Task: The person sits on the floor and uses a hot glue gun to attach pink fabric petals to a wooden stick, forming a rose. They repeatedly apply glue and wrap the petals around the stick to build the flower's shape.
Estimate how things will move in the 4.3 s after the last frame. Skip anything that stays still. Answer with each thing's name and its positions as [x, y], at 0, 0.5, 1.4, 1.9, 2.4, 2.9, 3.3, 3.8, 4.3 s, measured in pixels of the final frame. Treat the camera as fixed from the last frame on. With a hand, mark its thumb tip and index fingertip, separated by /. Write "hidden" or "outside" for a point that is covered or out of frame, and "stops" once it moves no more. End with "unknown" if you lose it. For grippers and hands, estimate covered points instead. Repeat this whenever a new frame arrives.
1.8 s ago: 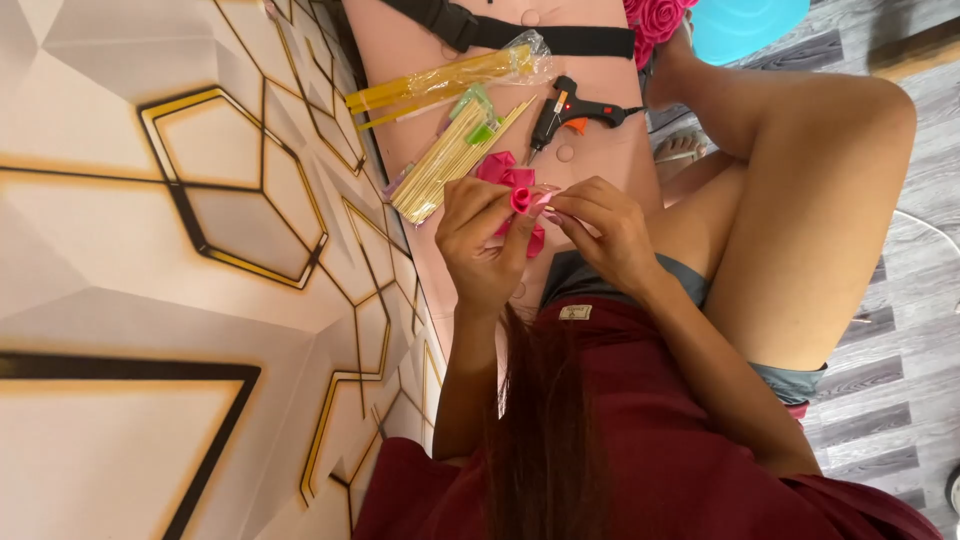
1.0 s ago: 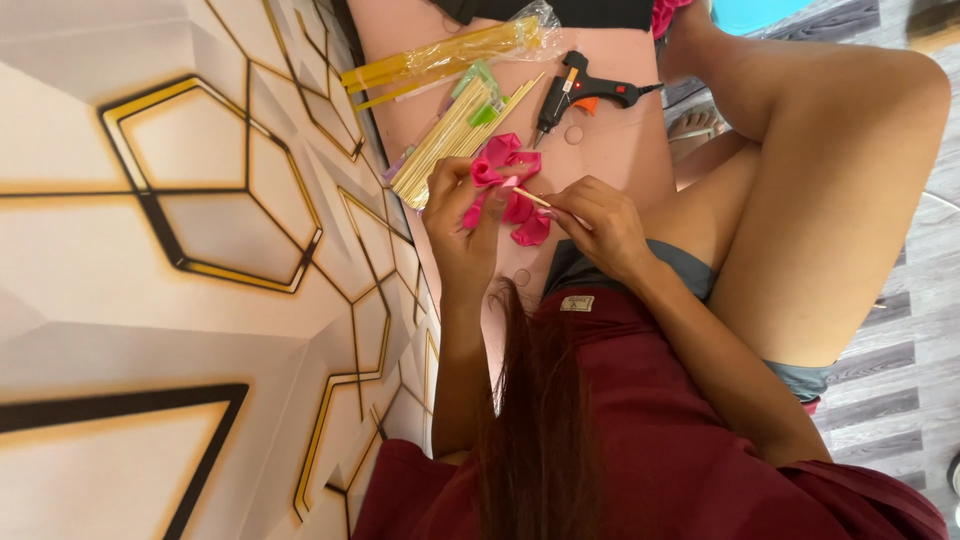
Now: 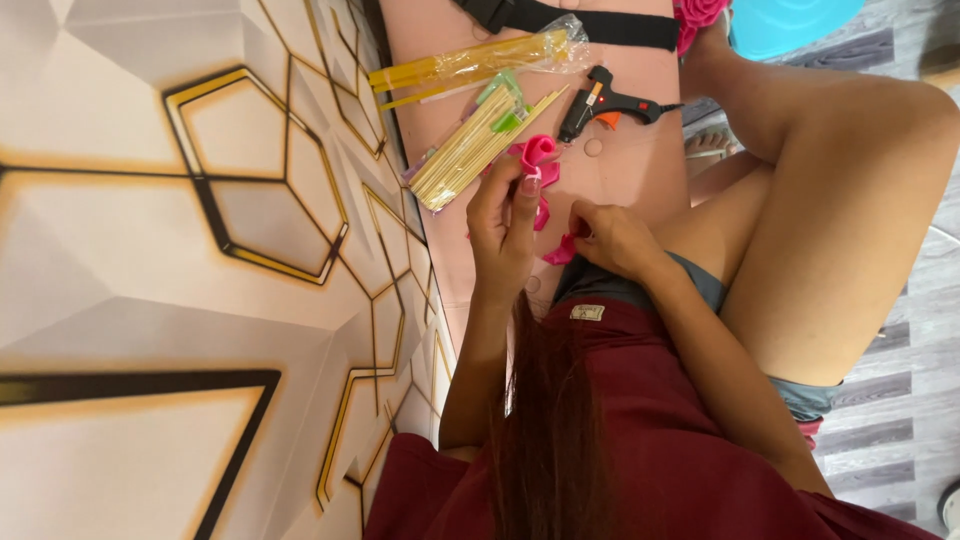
pink fabric rose on a wooden stick: [538, 153] [545, 185] [541, 146] [529, 129] [464, 118] [453, 120] [453, 118] [468, 124] [463, 125]
black hot glue gun: [597, 100] [597, 100] [597, 100] [597, 100] [594, 99] [602, 109] [648, 97] [636, 119] [631, 123]
pink fabric petal: [564, 249] [576, 232] [618, 168] [605, 183] [532, 137] [527, 141] [527, 139] [537, 143] [532, 146]
left hand: [532, 175]/[550, 163] [545, 213]/[569, 168] [570, 175]/[581, 174] [579, 189]/[575, 176] [514, 153]/[511, 147] [508, 153]/[501, 147] [511, 150]/[503, 150] [529, 156]/[513, 152] [528, 157]/[512, 155]
right hand: [577, 243]/[576, 226] [594, 230]/[586, 210] [629, 158]/[634, 154] [612, 159]/[623, 137] [604, 132]/[635, 94] [615, 135]/[630, 101] [641, 131]/[662, 105] [627, 143]/[664, 133] [624, 145]/[660, 142]

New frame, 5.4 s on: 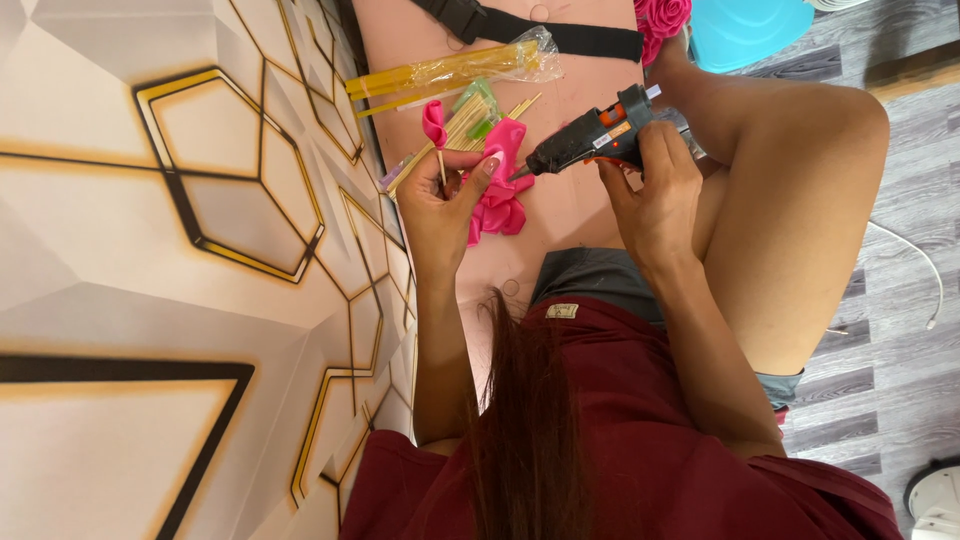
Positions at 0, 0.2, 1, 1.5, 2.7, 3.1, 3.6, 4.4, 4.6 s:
pink fabric rose on a wooden stick: [435, 126] [435, 126] [447, 136] [458, 139] [516, 140] [517, 138] [439, 141] [510, 201] [523, 195]
black hot glue gun: [603, 132] [609, 126] [635, 109] [635, 100] [587, 147] stops
pink fabric petal: [504, 150] [507, 150] [514, 165] [519, 169] [588, 186] [587, 200] [565, 205] [573, 307] [570, 281]
left hand: [498, 160]/[484, 157] [500, 164]/[487, 161] [512, 178]/[495, 173] [510, 177]/[502, 170] [574, 187]/[566, 173] [581, 199]/[567, 172] [450, 177]/[508, 154] [506, 228]/[546, 213] [526, 231]/[558, 203]
right hand: [602, 153]/[631, 152] [607, 147]/[639, 145] [633, 131]/[664, 133] [642, 125]/[664, 127] [582, 182]/[547, 162] [592, 188]/[573, 184] [591, 203]/[602, 185] [623, 345]/[596, 332] [605, 313]/[589, 299]

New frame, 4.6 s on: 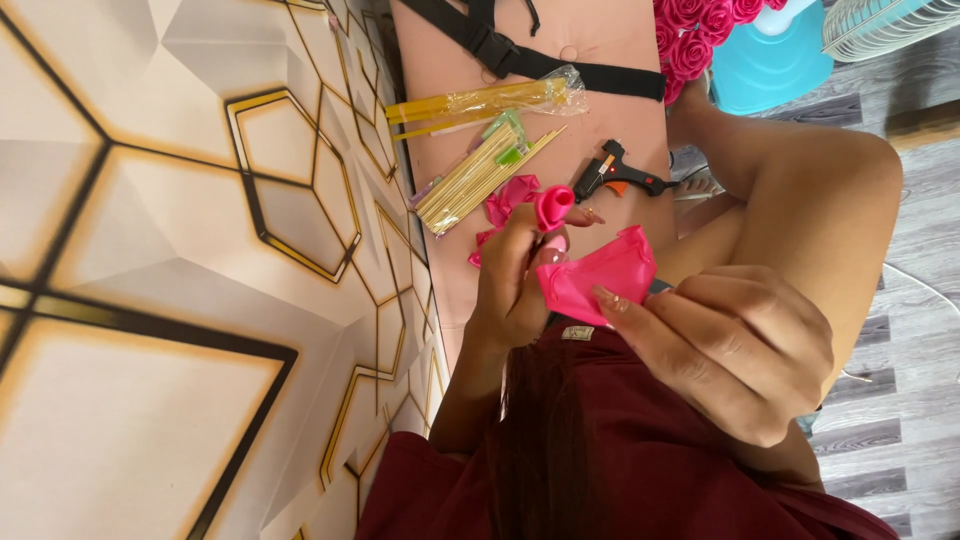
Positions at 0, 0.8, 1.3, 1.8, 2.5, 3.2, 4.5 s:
pink fabric rose on a wooden stick: [554, 207] [607, 278] [605, 294] [596, 296] [621, 307] [637, 311] [641, 317]
pink fabric petal: [597, 280] [588, 301] [588, 311] [589, 315] [609, 320] [625, 323] [629, 328]
left hand: [554, 240]/[585, 216] [592, 283]/[585, 272] [594, 263]/[594, 275] [602, 262]/[595, 280] [593, 296]/[600, 280] [606, 296]/[590, 280] [607, 302]/[604, 294]
right hand: [629, 311]/[614, 299] [622, 315]/[625, 308] [626, 321]/[623, 321] [681, 318]/[699, 309] [677, 302]/[639, 272] [680, 289]/[654, 264] [673, 345]/[642, 296]

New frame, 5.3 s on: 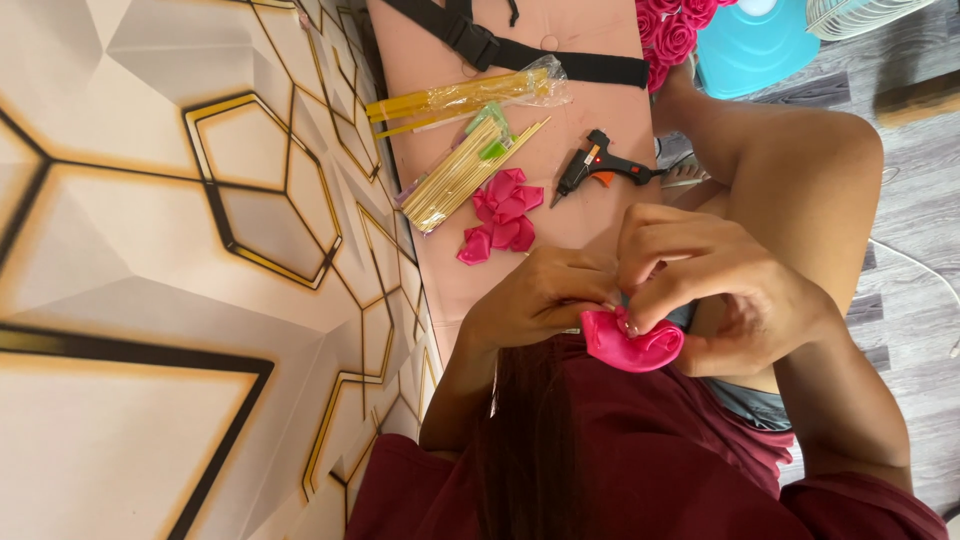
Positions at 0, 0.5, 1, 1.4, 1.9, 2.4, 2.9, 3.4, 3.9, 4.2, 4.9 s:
pink fabric rose on a wooden stick: [630, 333] [642, 335] [636, 272] [634, 253] [629, 253] [626, 254] [634, 237] [612, 235] [630, 244] [630, 249] [631, 256]
pink fabric petal: [630, 343] [644, 345] [633, 281] [632, 261] [627, 259] [626, 258] hidden hidden hidden hidden hidden
left hand: [599, 315]/[623, 312] [617, 324]/[632, 315] [609, 272]/[599, 271] [599, 259]/[585, 256] [596, 259]/[574, 248] [593, 264]/[570, 242] [606, 245]/[605, 224] [588, 250]/[602, 225] [596, 259]/[613, 226] [603, 259]/[620, 231] [596, 261]/[614, 234]
right hand: [645, 332]/[637, 338] [657, 344]/[645, 347] [601, 334]/[655, 211] [581, 272]/[633, 227] [581, 260]/[625, 239] [593, 243]/[617, 241] [595, 230]/[621, 231] [598, 271]/[664, 223] [612, 267]/[659, 243] [614, 267]/[650, 240] [635, 270]/[642, 260]

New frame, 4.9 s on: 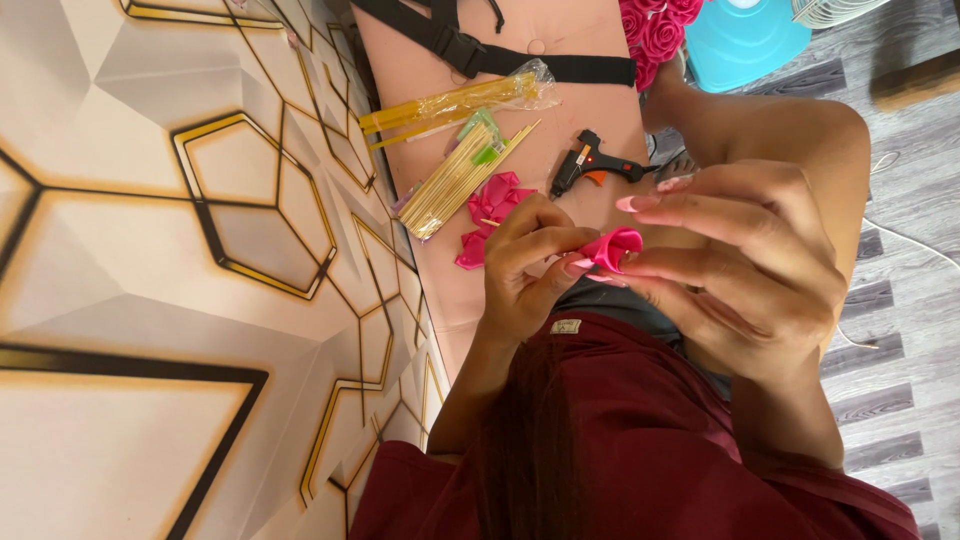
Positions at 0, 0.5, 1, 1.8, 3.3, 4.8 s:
pink fabric rose on a wooden stick: [610, 252] [601, 214] [605, 194] [610, 220] [475, 147] [470, 141]
black hot glue gun: [588, 160] [588, 160] [588, 160] [588, 160] [588, 160] [599, 123]
pink fabric petal: hidden hidden hidden hidden [539, 230] [509, 152]
left hand: [579, 258]/[597, 231] [571, 236]/[592, 216] [573, 221]/[589, 190] [585, 244]/[596, 220] [485, 177]/[503, 178] [492, 177]/[495, 169]
right hand: [611, 265]/[618, 255] [616, 259]/[640, 212] [581, 213]/[590, 193] [591, 249]/[589, 205] [546, 227]/[538, 213] [598, 147]/[624, 118]

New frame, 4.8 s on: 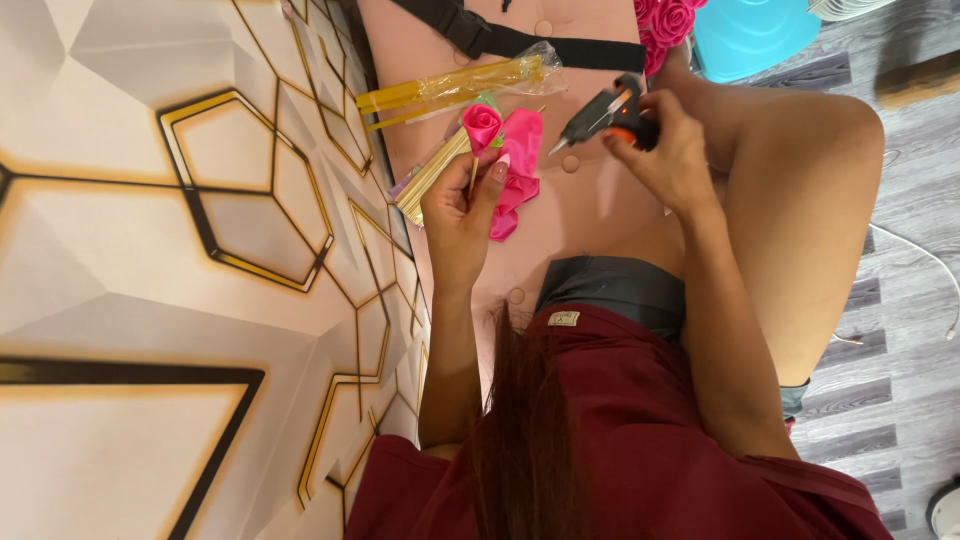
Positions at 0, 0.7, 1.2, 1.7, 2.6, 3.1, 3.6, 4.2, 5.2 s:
pink fabric rose on a wooden stick: [480, 127] [492, 128] [491, 130] [489, 131] [498, 136] [509, 144] [518, 148] [512, 151] [572, 170]
black hot glue gun: [612, 112] [628, 113] [621, 117] [622, 121] [656, 102] [669, 94] [668, 86] [585, 154] [596, 142]
pink fabric petal: [521, 141] [528, 141] [527, 140] [526, 141] [533, 152] [543, 160] [550, 163] [555, 162] [626, 211]
left hand: [502, 167]/[505, 158] [506, 166]/[511, 155] [506, 167]/[509, 153] [505, 168]/[508, 155] [511, 169]/[517, 167] [518, 175]/[524, 173] [523, 178]/[528, 172] [527, 177]/[529, 187] [602, 213]/[606, 206]
right hand: [608, 137]/[636, 108] [624, 139]/[657, 123] [623, 139]/[651, 126] [628, 141]/[657, 132] [660, 127]/[693, 109] [677, 127]/[707, 107] [661, 115]/[703, 86] [591, 163]/[608, 144] [625, 200]/[598, 190]

